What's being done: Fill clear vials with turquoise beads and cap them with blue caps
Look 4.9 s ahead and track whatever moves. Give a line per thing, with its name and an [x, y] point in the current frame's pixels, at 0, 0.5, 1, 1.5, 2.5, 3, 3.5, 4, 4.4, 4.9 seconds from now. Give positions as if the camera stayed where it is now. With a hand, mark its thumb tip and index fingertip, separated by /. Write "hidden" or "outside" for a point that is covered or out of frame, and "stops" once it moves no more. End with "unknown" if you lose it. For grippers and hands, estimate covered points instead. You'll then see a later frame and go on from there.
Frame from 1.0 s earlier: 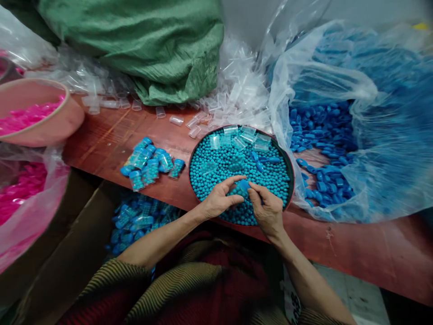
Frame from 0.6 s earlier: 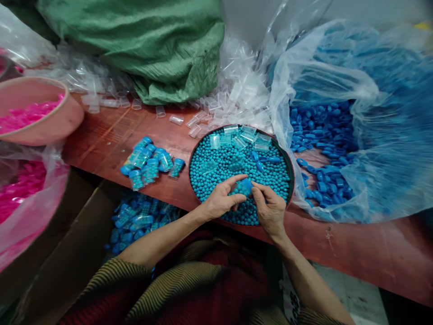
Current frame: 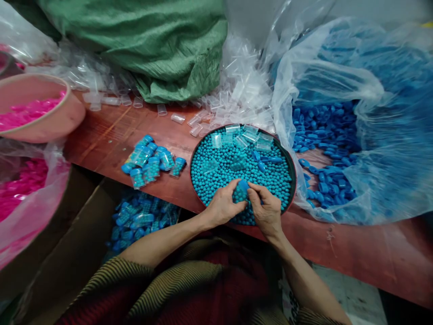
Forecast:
bead-filled vial with blue cap: [240, 190] [240, 192] [243, 189] [240, 189] [175, 162] [178, 165] stops
bead-filled clear vial: [237, 166] [237, 166] [237, 166] [237, 166] [237, 166] [239, 164] [242, 165] [242, 172] stops
blue plastic cap: [262, 166] [262, 166] [262, 166] [262, 166] hidden hidden hidden [250, 172] stops
left hand: [247, 202]/[244, 182] [245, 203]/[247, 180] [246, 195]/[248, 182] [243, 192]/[246, 176] [180, 159]/[179, 150] [239, 171]/[238, 162] [240, 170]/[241, 167] [239, 175]/[240, 175] [243, 180]/[246, 168] [245, 178]/[247, 167]
right hand: [251, 191]/[245, 186] [249, 193]/[242, 188] [253, 194]/[246, 179] [228, 208]/[241, 176] [256, 159]/[261, 154] [253, 178]/[255, 180] [251, 169]/[247, 160] [255, 175]/[250, 175] [252, 175]/[250, 179] [251, 175]/[250, 181]

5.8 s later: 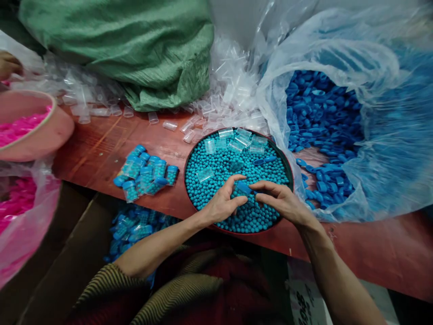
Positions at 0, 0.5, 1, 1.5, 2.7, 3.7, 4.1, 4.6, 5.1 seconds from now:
bead-filled clear vial: [242, 189] [241, 187] [242, 191] [242, 193] [240, 195] [201, 174] [165, 191] stops
blue plastic cap: [244, 187] [245, 184] [245, 186] [245, 191] [242, 193] [206, 174] [170, 185] stops
blue plastic cap: [269, 160] [269, 160] [269, 160] [269, 160] [269, 160] [269, 160] [257, 159] [243, 157] [247, 165]
left hand: [246, 197]/[245, 181] [245, 197]/[242, 174] [245, 198]/[247, 180] [244, 202]/[248, 185] [243, 200]/[246, 188] [202, 181]/[203, 169] [206, 171]/[206, 162] [237, 167]/[235, 158] [240, 170]/[238, 165]
right hand: [253, 195]/[248, 187] [239, 202]/[244, 176] [231, 209]/[243, 177] [249, 195]/[243, 190] [231, 213]/[239, 185] [247, 195]/[248, 175] [259, 164]/[259, 163] [246, 162]/[244, 154] [253, 167]/[246, 163]

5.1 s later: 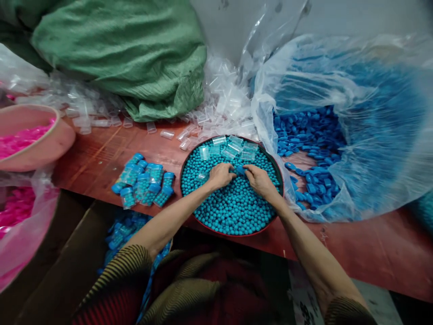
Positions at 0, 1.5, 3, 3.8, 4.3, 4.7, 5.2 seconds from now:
bead-filled clear vial: [234, 170] [238, 188] [238, 193] [241, 199] stops
blue plastic cap: [240, 170] [243, 187] [242, 193] stops
left hand: [235, 175]/[233, 170] [242, 197]/[243, 178] [245, 202]/[244, 183] [244, 206]/[246, 189] [244, 208]/[244, 192] [241, 211]/[244, 191] [241, 211]/[244, 186]
right hand: [247, 172]/[240, 168] [246, 189]/[242, 185] [246, 196]/[241, 194] [250, 203]/[241, 199] stops

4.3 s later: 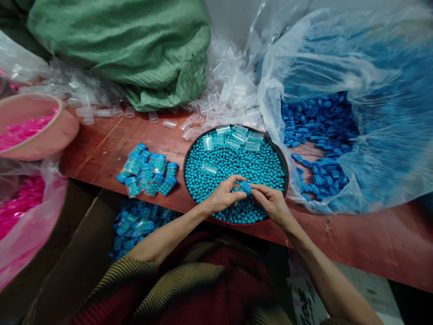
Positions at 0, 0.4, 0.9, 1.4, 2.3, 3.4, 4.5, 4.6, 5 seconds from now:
bead-filled clear vial: [243, 188] [242, 191] [244, 189] [242, 190] [243, 184] [149, 177] [173, 189] stops
blue plastic cap: [246, 187] [245, 188] [247, 185] [245, 187] [245, 181] hidden [179, 186] stops
left hand: [248, 197]/[247, 181] [244, 200]/[247, 181] [244, 200]/[247, 176] [244, 201]/[249, 178] [247, 192]/[251, 170] [161, 168]/[152, 154] [217, 193]/[221, 178] [218, 202]/[223, 192] [221, 174]/[230, 166]
right hand: [252, 191]/[243, 189] [250, 192]/[243, 189] [252, 190]/[244, 188] [248, 193]/[241, 190] [236, 201]/[245, 171] [227, 187]/[225, 178] [227, 217]/[220, 202] [224, 216]/[220, 206] [229, 190]/[226, 182]

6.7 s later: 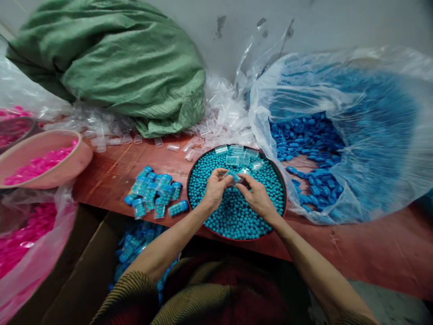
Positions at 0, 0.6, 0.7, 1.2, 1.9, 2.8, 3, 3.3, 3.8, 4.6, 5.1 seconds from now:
bunch of clear plastic vials: [233, 179] [226, 193] [225, 191] [232, 179] [233, 184] [229, 185] [234, 168] [237, 173] [237, 173] [251, 169] [255, 171]
left hand: [232, 176]/[227, 173] [228, 197]/[230, 191] [227, 196]/[230, 190] [236, 185]/[237, 180] [236, 193]/[238, 177] [233, 194]/[231, 183] [233, 182]/[233, 168] [234, 183]/[237, 166] [234, 187]/[236, 170] [235, 191]/[230, 163] [235, 192]/[234, 167]
right hand: [239, 183]/[237, 174] [243, 179]/[239, 168] [241, 181]/[237, 170] [240, 175]/[239, 167] [253, 168]/[257, 164] [241, 163]/[244, 158] [241, 164]/[244, 157] [242, 167]/[242, 162] [240, 170]/[236, 167] [237, 172]/[232, 165] [236, 172]/[231, 167]

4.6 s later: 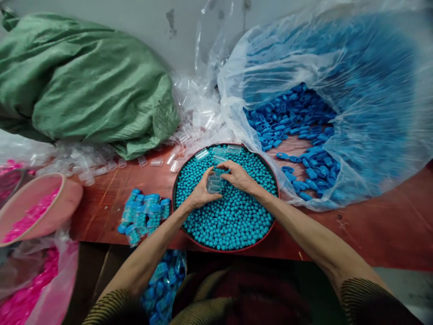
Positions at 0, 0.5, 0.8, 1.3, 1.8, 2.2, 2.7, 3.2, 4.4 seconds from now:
bunch of clear plastic vials: [215, 181] [221, 184] [223, 182] [193, 182] [203, 187] [211, 188] [219, 185] stops
left hand: [223, 196]/[214, 167] [225, 197]/[219, 169] [225, 192]/[221, 171] [192, 190]/[190, 172] [198, 197]/[200, 179] [206, 196]/[205, 182] [219, 197]/[216, 179] [230, 191]/[223, 174] [226, 195]/[215, 169]
right hand: [222, 174]/[215, 168] [222, 175]/[215, 171] [223, 172]/[215, 170] [203, 229]/[197, 227] [217, 191]/[215, 187] [236, 161]/[236, 162] [229, 158]/[232, 170] [214, 172]/[213, 169] [214, 178]/[214, 166]

